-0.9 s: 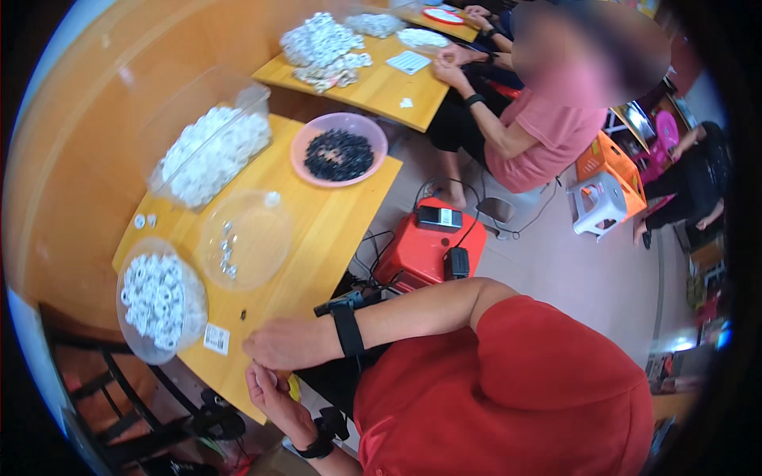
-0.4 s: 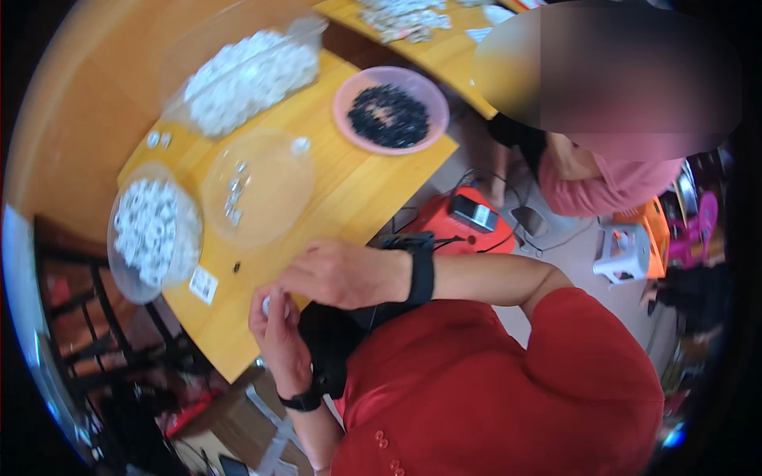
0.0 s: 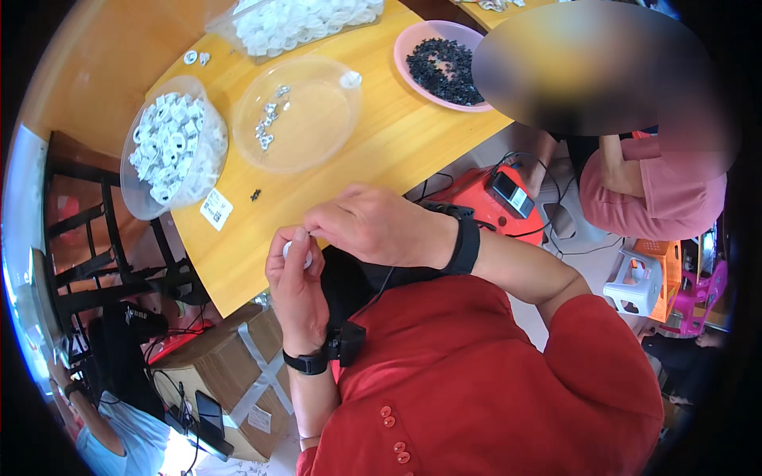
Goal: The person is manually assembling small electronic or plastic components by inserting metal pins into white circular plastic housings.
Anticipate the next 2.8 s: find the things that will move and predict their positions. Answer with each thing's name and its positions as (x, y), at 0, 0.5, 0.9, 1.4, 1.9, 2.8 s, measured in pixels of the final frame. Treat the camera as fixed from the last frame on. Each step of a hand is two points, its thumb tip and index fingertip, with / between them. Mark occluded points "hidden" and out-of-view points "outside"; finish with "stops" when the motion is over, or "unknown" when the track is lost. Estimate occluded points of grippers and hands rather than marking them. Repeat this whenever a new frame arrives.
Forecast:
white circular plastic housing: (296, 253) (299, 253) (301, 254) (302, 275) (300, 261) (259, 210)
small black insert: hidden (306, 251) (298, 258) (302, 263) (306, 268) hidden
left hand: (297, 233)/(305, 240) (278, 254)/(295, 218) (290, 271)/(287, 241) (320, 297)/(293, 270) (317, 279)/(294, 254) (255, 221)/(248, 200)
right hand: (326, 237)/(317, 225) (321, 254)/(321, 245) (312, 261)/(313, 248) (320, 284)/(318, 274) (324, 271)/(325, 258) (294, 250)/(279, 228)

